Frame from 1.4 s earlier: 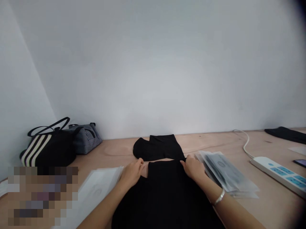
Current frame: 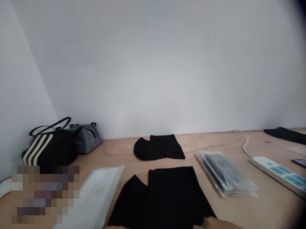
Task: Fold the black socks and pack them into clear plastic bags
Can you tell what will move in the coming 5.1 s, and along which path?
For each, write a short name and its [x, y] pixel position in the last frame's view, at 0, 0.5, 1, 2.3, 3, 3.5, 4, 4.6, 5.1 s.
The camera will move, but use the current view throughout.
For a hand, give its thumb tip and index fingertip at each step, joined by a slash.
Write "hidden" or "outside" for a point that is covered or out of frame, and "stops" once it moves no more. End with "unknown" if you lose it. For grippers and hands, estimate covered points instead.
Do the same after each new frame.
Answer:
black fabric sock: hidden [163, 189] [161, 189] [164, 187] [173, 184] [163, 183] [165, 180] [163, 186] [163, 189]

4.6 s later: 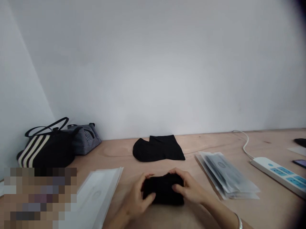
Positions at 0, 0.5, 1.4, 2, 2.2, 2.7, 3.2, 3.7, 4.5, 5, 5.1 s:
black fabric sock: [164, 189] [163, 192] [174, 192] [173, 182] [171, 189] [175, 188] [166, 213] [164, 206] [163, 197] [162, 190] [162, 188]
clear plastic zip bag: [91, 198] [91, 198] [98, 201] [151, 198] [151, 198] [149, 197] [153, 186] [156, 183] [158, 184] stops
left hand: [154, 193]/[156, 175] [157, 193]/[160, 177] [120, 182]/[117, 189] [161, 186]/[163, 190] [160, 187]/[164, 186] [158, 181]/[161, 188] [163, 194]/[167, 197] [166, 221]/[170, 193] [156, 204]/[165, 196] [150, 201]/[160, 200] [149, 199]/[157, 199]
right hand: [177, 188]/[168, 177] [165, 205]/[158, 183] [175, 223]/[164, 183] [172, 197]/[165, 176] [170, 196]/[164, 178] [165, 196]/[160, 178] [170, 210]/[169, 199] [170, 223]/[160, 191] [175, 203]/[168, 194] [182, 197]/[173, 197] [183, 198]/[173, 192]

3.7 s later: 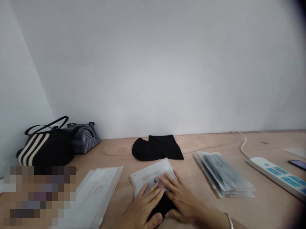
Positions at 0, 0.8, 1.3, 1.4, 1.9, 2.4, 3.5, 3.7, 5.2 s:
black fabric sock: [162, 204] [161, 195] [160, 189] [160, 187] [160, 185] [159, 187] [158, 187] [158, 186] hidden
clear plastic zip bag: [154, 181] [156, 182] [158, 183] [158, 183] [159, 184] [158, 184] [158, 185] [158, 184] [226, 167]
left hand: [163, 218]/[168, 192] [154, 202]/[163, 194] [148, 199]/[158, 198] [147, 198]/[155, 197] [130, 205]/[138, 201] [134, 204]/[142, 201] [157, 193]/[154, 173] [137, 172]/[142, 169] [153, 172]/[149, 164]
right hand: [167, 220]/[158, 190] [173, 202]/[166, 193] [179, 195]/[171, 195] [180, 196]/[171, 191] [140, 208]/[141, 204] [173, 201]/[173, 207] [163, 213]/[156, 177] [166, 200]/[153, 185] [165, 170]/[168, 157]

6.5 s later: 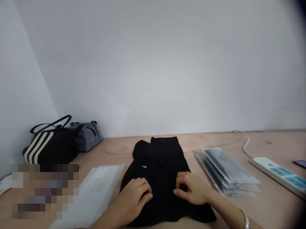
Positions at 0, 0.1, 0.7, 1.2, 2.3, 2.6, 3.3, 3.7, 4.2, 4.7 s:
black fabric sock: [165, 190] [164, 190] [164, 195] [164, 203] [164, 188] [164, 187] [174, 185] [173, 185] [162, 187] [158, 184]
left hand: [150, 196]/[152, 197] [155, 191]/[156, 178] outside/[148, 222] [128, 215]/[128, 221] [138, 183]/[141, 172] [128, 194]/[134, 174] [161, 185]/[163, 172] [171, 204]/[173, 183] [134, 172]/[140, 168] [142, 175]/[144, 171]
right hand: [177, 194]/[178, 194] [171, 189]/[169, 175] outside/[185, 216] [214, 216]/[199, 212] [162, 191]/[160, 174] [146, 202]/[147, 180] [188, 178]/[190, 167] [189, 181]/[190, 166] [165, 169]/[165, 157] [153, 212]/[145, 186]

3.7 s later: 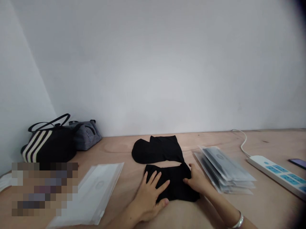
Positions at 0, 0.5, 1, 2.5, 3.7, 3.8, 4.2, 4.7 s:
black fabric sock: [171, 183] [161, 185] [157, 182] [164, 188] [174, 181] [174, 180] [178, 173] [173, 188]
clear plastic zip bag: [93, 193] [93, 193] [93, 193] [93, 193] [103, 193] [121, 195] [149, 191] [148, 191]
left hand: [169, 200]/[171, 181] [133, 170]/[139, 166] [141, 173]/[143, 169] [154, 186]/[155, 170] [123, 178]/[122, 181] [137, 181]/[136, 186] [160, 180]/[161, 185] [157, 180]/[160, 186]
right hand: [187, 179]/[189, 165] [164, 167]/[164, 155] [152, 208]/[144, 184] [172, 178]/[170, 172] [175, 202]/[167, 175] [174, 198]/[166, 176] [177, 176]/[172, 165] [169, 189]/[162, 177]

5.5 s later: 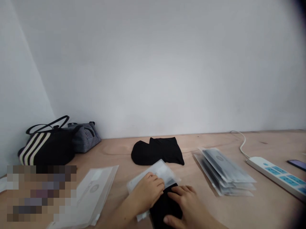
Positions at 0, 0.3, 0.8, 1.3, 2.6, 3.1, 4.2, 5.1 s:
black fabric sock: [167, 207] [168, 207] [160, 198] [160, 195] [160, 186] [159, 187] [161, 187] hidden
clear plastic zip bag: [151, 184] [154, 181] [153, 178] [154, 180] [159, 184] [159, 184] [160, 186] [226, 167]
left hand: [162, 191]/[164, 195] [161, 211]/[166, 194] [161, 211]/[167, 189] [156, 211]/[163, 189] [131, 204]/[141, 197] [136, 201]/[139, 208] [155, 195]/[155, 177] [150, 185]/[150, 177]
right hand: [165, 222]/[164, 195] outside/[165, 199] [165, 209]/[160, 186] [174, 199]/[167, 189] [149, 210]/[151, 200] [161, 202]/[163, 208] [167, 210]/[157, 185] [205, 158]/[204, 154]

